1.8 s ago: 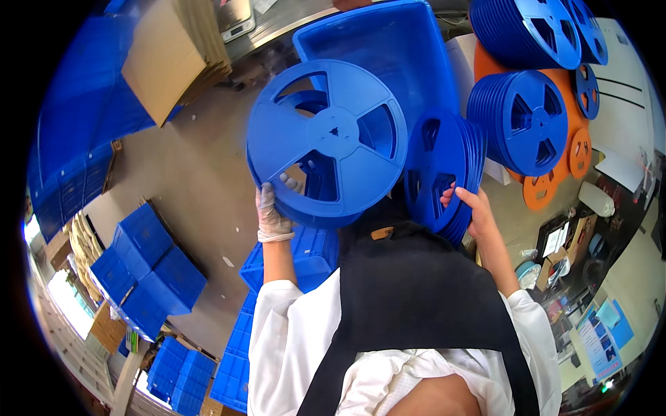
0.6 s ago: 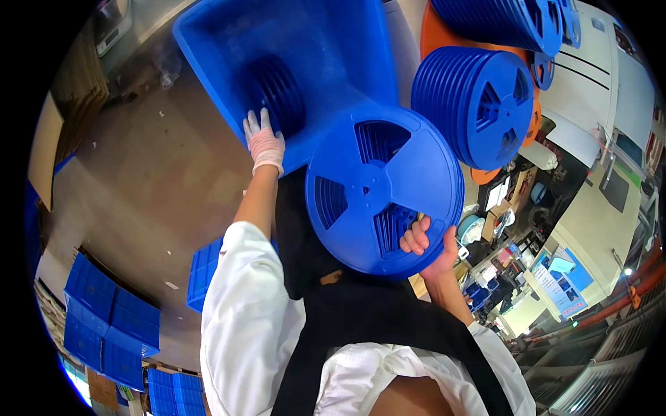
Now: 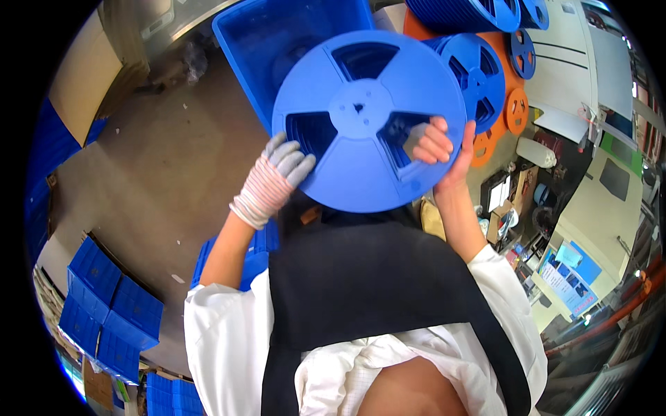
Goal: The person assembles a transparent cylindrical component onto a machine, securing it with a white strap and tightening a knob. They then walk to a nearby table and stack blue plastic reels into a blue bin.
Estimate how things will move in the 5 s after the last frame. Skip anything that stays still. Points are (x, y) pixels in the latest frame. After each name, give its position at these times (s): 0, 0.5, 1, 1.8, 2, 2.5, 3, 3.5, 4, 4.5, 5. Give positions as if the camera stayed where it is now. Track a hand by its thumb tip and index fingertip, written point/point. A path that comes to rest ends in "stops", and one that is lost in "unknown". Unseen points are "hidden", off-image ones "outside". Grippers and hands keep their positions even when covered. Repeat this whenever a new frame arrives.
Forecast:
stack of blue reels: (366, 116) (411, 120) (414, 111) (392, 112) (392, 115) (446, 135) (382, 117) (357, 110) (385, 122) (399, 104) (412, 84)
blue plastic reel: hidden (255, 102) (221, 119) (239, 103) (201, 118) (319, 91) (152, 94) (216, 128) (273, 120) (222, 144) (199, 170)
left hand: (292, 178)/(312, 159) (228, 198)/(229, 182) (209, 217)/(200, 198) (290, 187)/(286, 160) (263, 195)/(243, 167) (380, 185)/(370, 145) (224, 149)/(191, 137) (299, 187)/(258, 168) (301, 218)/(288, 186) (167, 207)/(179, 190) (164, 217)/(166, 198)
right hand: (475, 120)/(448, 130) (486, 104)/(454, 108) (518, 120)/(486, 125) (555, 168)/(517, 178) (555, 179)/(515, 187) (529, 162)/(472, 178) (555, 149)/(514, 163) (536, 109)/(499, 125) (519, 62)/(458, 64) (445, 83)/(425, 85) (541, 118)/(507, 110)

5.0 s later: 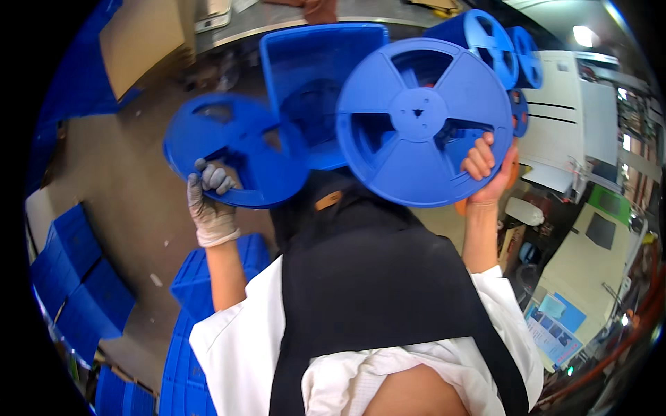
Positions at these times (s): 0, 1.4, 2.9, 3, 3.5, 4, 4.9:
stack of blue reels: (423, 120) (404, 137) (453, 116) (454, 117) (398, 109) (429, 141) (440, 129)
blue plastic reel: (237, 149) (356, 122) (238, 153) (242, 160) (360, 110) (287, 143) (243, 148)
left hand: (191, 178)/(199, 163) (377, 168)/(373, 145) (219, 187)/(221, 155) (230, 182)/(234, 150) (387, 162)/(380, 127) (218, 202)/(224, 157) (192, 234)/(188, 186)
right hand: (518, 148)/(492, 142) (402, 157)/(389, 148) (538, 177)/(526, 166) (539, 176)/(525, 162) (382, 165)/(383, 138) (466, 148)/(446, 139) (519, 178)/(505, 158)

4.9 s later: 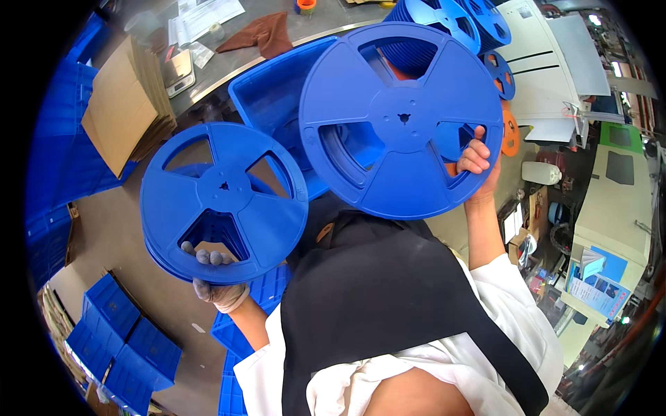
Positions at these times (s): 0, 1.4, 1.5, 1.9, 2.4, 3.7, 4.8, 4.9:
stack of blue reels: (402, 121) (290, 171) (281, 176) (237, 191) (246, 191) (260, 146) (326, 101) (326, 96)
blue plastic reel: hidden (373, 122) (397, 129) (414, 109) (408, 103) (301, 138) hidden hidden
left hand: (201, 281)/(188, 243) (276, 188)/(276, 169) (248, 213)/(251, 186) (214, 273)/(211, 250) (211, 268)/(210, 243) (275, 212)/(267, 190) (262, 167)/(271, 151) (268, 161)/(276, 147)
right hand: (500, 142)/(477, 126) (407, 120)/(393, 118) (435, 117)/(420, 116) (496, 132)/(475, 116) (502, 134)/(480, 113) (280, 209)/(285, 167) (373, 145)/(367, 149) (368, 145)/(363, 148)

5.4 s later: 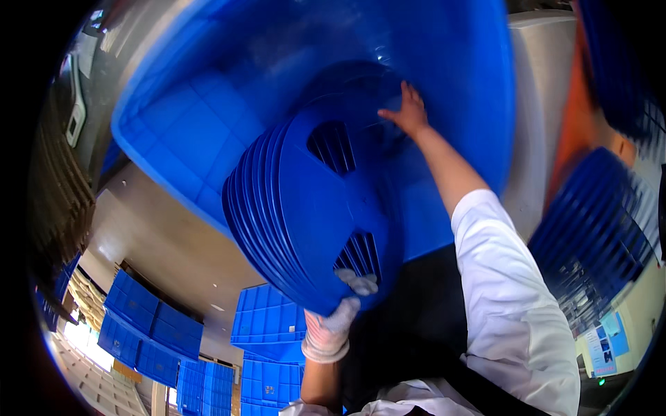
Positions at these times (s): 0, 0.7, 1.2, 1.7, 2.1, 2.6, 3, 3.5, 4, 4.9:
small stack of blue reels: (354, 99) (357, 132) (446, 114) (454, 141) stops
stack of blue reels: (312, 208) (323, 222) (409, 115) (418, 128) (428, 142) stops
tall stack of blue reels: (593, 234) (593, 234) (593, 234) (593, 234) (593, 234) (594, 222) (562, 185) (584, 217) (562, 335) (466, 342)
left hand: (360, 302)/(351, 278) (376, 294)/(367, 271) (440, 179)/(424, 155) (421, 169)/(394, 154) (404, 200)/(376, 177) (305, 319)/(293, 299) (331, 352)/(317, 332) (354, 352)/(340, 332) (330, 279)/(315, 260) (323, 192)/(303, 196)
right hand: (379, 111)/(405, 81) (392, 148)/(394, 136) (453, 157)/(466, 140) (450, 211)/(473, 179) (473, 357)/(494, 334) (574, 278)/(556, 225) (517, 221)/(536, 187) (551, 255)/(554, 230) (561, 405)/(567, 374) (480, 411)/(475, 383)

